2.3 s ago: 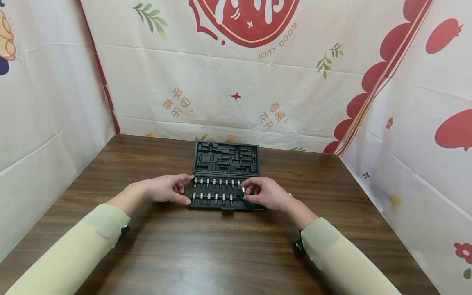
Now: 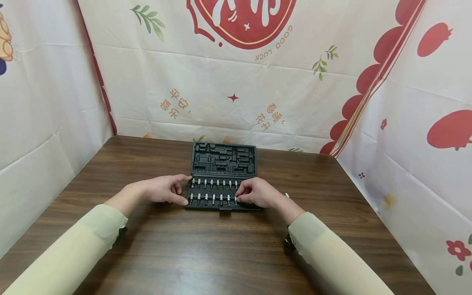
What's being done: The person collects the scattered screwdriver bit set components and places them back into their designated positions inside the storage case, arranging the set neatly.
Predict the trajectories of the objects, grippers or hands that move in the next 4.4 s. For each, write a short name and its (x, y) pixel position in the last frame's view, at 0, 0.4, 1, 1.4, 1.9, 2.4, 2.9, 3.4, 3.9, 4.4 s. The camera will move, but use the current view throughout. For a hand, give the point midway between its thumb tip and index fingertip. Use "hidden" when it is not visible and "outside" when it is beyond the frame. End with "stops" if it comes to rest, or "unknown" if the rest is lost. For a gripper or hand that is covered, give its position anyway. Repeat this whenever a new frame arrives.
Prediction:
right hand: (245, 199) (245, 198) (246, 198) (249, 197) (270, 188) (290, 190) (296, 194) (296, 195) (299, 196) (301, 194)

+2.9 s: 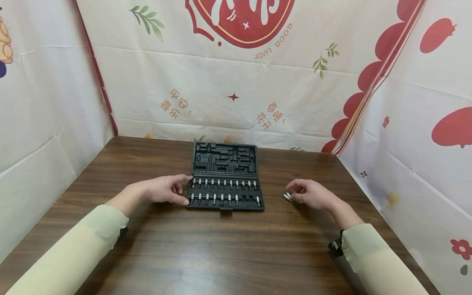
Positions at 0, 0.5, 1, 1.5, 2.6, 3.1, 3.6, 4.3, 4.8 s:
silver screwdriver bit socket: (288, 195) (289, 195) (291, 194) (295, 194) (281, 180) (270, 179) (259, 184) (247, 194) (243, 197)
right hand: (297, 194) (297, 195) (300, 195) (302, 193) (288, 181) (278, 180) (267, 185) (256, 194) (251, 197)

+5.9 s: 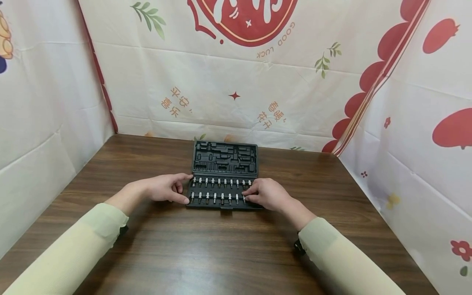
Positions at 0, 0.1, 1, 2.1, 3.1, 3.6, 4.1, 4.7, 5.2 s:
silver screwdriver bit socket: (288, 197) (288, 197) (288, 197) (288, 197) (289, 197) (286, 185) (279, 177) (270, 180) (256, 191)
right hand: (252, 197) (252, 197) (254, 196) (293, 190) (296, 198) (293, 187) (285, 179) (277, 181) (263, 193)

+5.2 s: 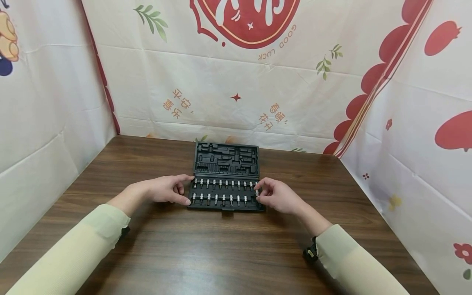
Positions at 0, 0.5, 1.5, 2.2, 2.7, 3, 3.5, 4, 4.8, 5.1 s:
silver screwdriver bit socket: (257, 193) (252, 198) stops
right hand: (264, 195) (260, 199) (261, 200) (261, 201) (263, 202) (261, 201) (261, 201) (261, 200) (270, 150) (273, 145)

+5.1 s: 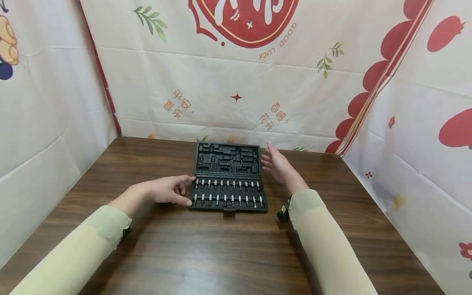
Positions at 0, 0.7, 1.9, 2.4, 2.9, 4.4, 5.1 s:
black plastic bit storage case: (228, 178) (228, 177) (230, 178) (230, 180) (229, 183) (229, 191) (230, 193)
left hand: (201, 190) (201, 190) (202, 190) (203, 190) (199, 185) (208, 173) (207, 190)
right hand: (274, 145) (278, 145) (278, 148) (274, 152) (273, 157) (271, 177) (270, 193)

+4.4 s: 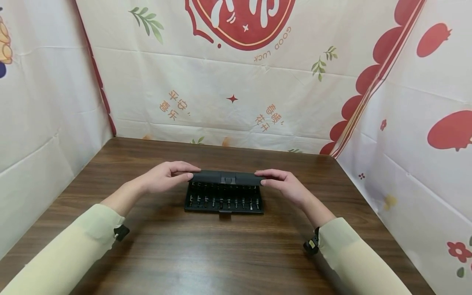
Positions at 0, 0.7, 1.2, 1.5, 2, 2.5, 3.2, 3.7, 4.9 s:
left hand: (203, 173) (202, 191) (202, 197) (202, 199) (202, 200) (202, 200) (203, 198) stops
right hand: (266, 178) (265, 193) (265, 197) (265, 199) (264, 199) (264, 200) (263, 199) (255, 197) (234, 204)

